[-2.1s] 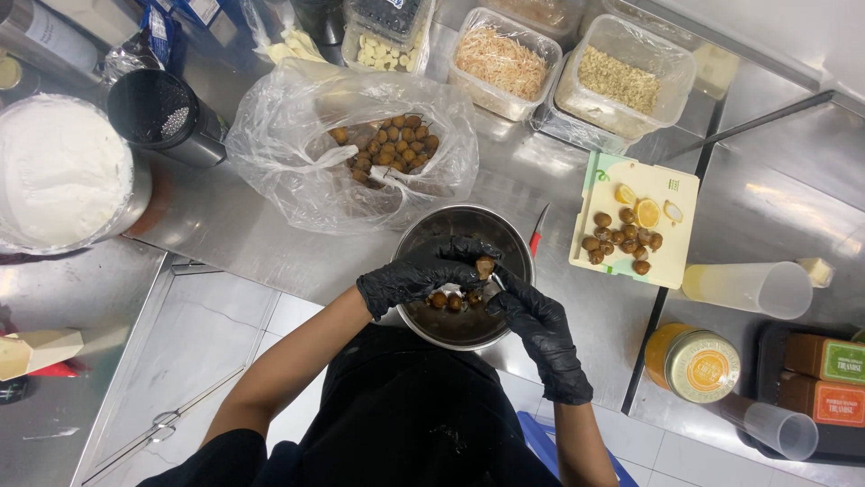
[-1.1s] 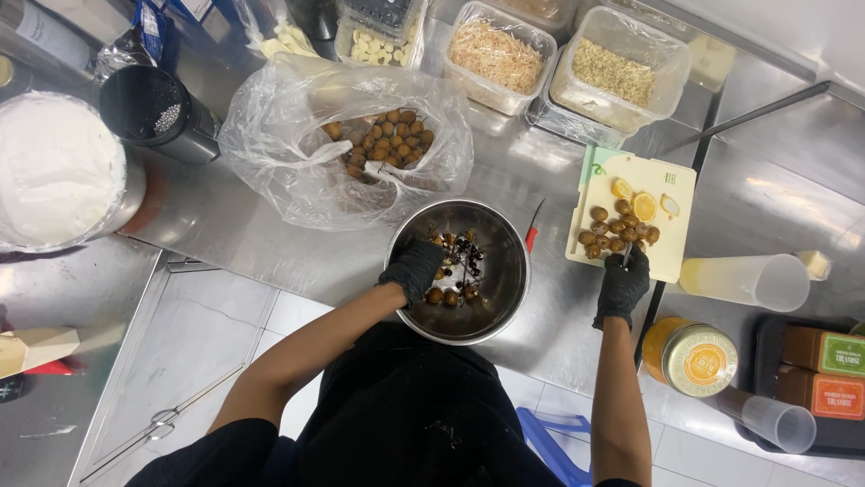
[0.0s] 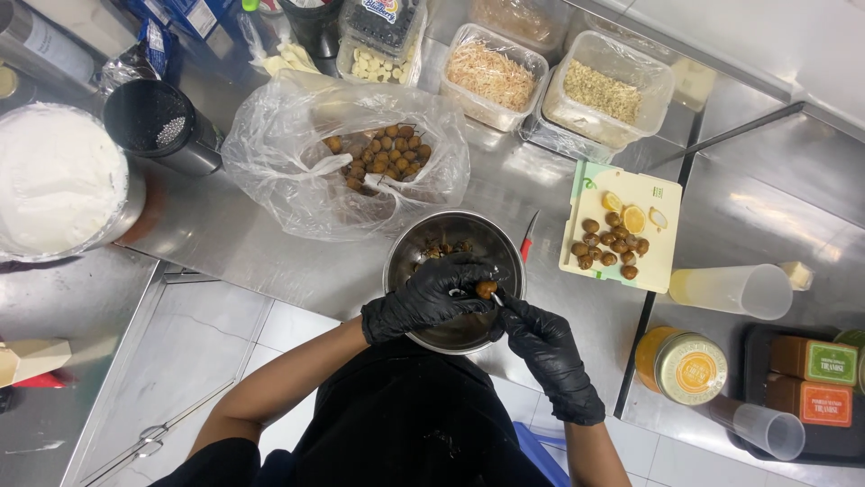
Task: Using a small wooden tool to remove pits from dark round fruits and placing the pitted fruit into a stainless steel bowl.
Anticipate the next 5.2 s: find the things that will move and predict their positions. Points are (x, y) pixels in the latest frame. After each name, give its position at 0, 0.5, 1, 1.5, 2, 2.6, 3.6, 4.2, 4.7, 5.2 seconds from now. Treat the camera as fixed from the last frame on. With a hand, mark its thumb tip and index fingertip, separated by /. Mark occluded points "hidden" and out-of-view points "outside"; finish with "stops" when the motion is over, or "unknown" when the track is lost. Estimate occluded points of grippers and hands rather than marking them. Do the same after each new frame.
small wooden-handled pitting tool: (500, 302) (490, 292) (503, 291) (503, 297) (492, 297) (489, 315) (491, 308) (484, 285) (484, 304) (487, 286)
round brown fruit: (485, 288) (481, 287) (479, 271) (475, 275) (475, 281) (475, 301) (474, 295) (472, 271) (469, 284) (467, 278)
left hand: (485, 307)/(498, 271) (477, 305)/(490, 274) (482, 287)/(485, 255) (468, 285)/(481, 256) (463, 288)/(476, 263) (471, 309)/(485, 292) (475, 310)/(490, 291) (473, 281)/(480, 263) (469, 284)/(481, 272) (465, 277)/(473, 268)
right hand: (507, 324)/(500, 301) (486, 313)/(485, 287) (498, 308)/(502, 287) (506, 319)/(501, 305) (503, 314)/(489, 313) (488, 329)/(477, 325) (490, 322)/(485, 306) (480, 309)/(484, 287) (489, 326)/(487, 302) (487, 311)/(493, 281)

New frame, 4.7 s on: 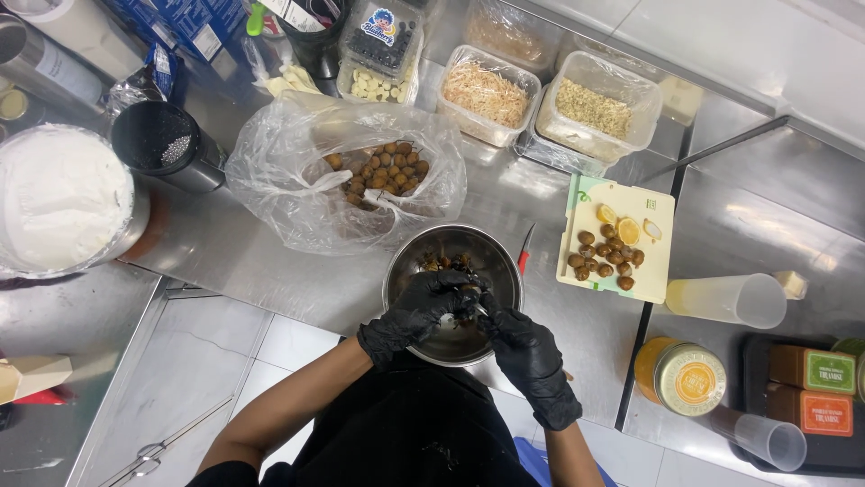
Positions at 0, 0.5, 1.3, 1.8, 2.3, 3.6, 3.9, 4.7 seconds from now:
small wooden-handled pitting tool: (487, 314) (489, 296) (511, 292) (625, 261) (536, 290) (507, 299) (504, 316) (496, 342)
round brown fruit: (472, 294) (470, 288) (499, 300) hidden hidden hidden hidden hidden
round brown fruit: hidden hidden hidden hidden (485, 272) (486, 284) (473, 271) (482, 297)
left hand: (472, 294)/(483, 282) (468, 287)/(476, 278) (475, 302)/(481, 292) (434, 312)/(432, 313) (480, 288)/(495, 265) (492, 311)/(490, 272) (471, 288)/(479, 256) (478, 316)/(489, 284)
right hand: (492, 335)/(489, 312) (490, 321)/(496, 291) (495, 315)/(503, 291) (612, 258)/(620, 251) (536, 314)/(530, 283) (504, 313)/(495, 316) (490, 326)/(498, 298) (497, 315)/(484, 325)

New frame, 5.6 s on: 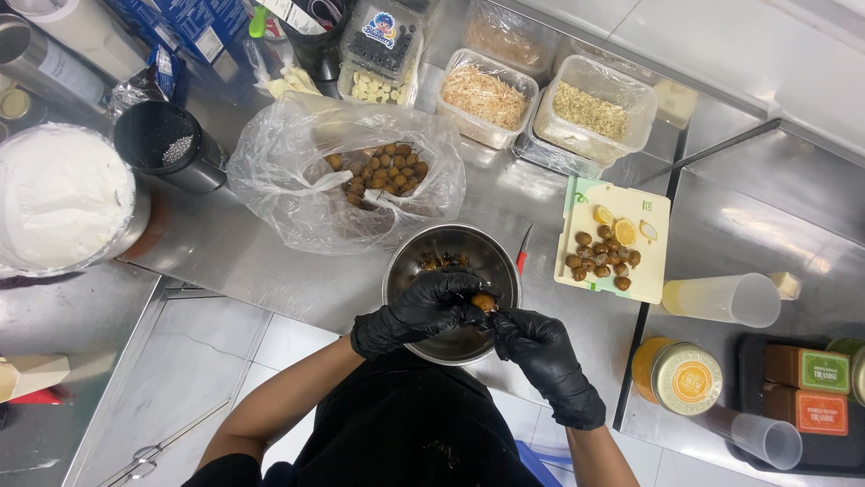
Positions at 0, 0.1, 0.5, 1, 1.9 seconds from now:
small wooden-handled pitting tool: (497, 315) (497, 317) (501, 328) (523, 324) (518, 321)
round brown fruit: (484, 302) (482, 305) (476, 321) (457, 318) (453, 321)
left hand: (471, 322)/(487, 286) (476, 317)/(489, 300) (473, 337)/(485, 314) (457, 336)/(467, 312) (456, 332)/(459, 312)
right hand: (498, 327)/(489, 317) (499, 333)/(491, 314) (497, 338)/(493, 325) (480, 332)/(474, 317) (477, 331)/(467, 323)

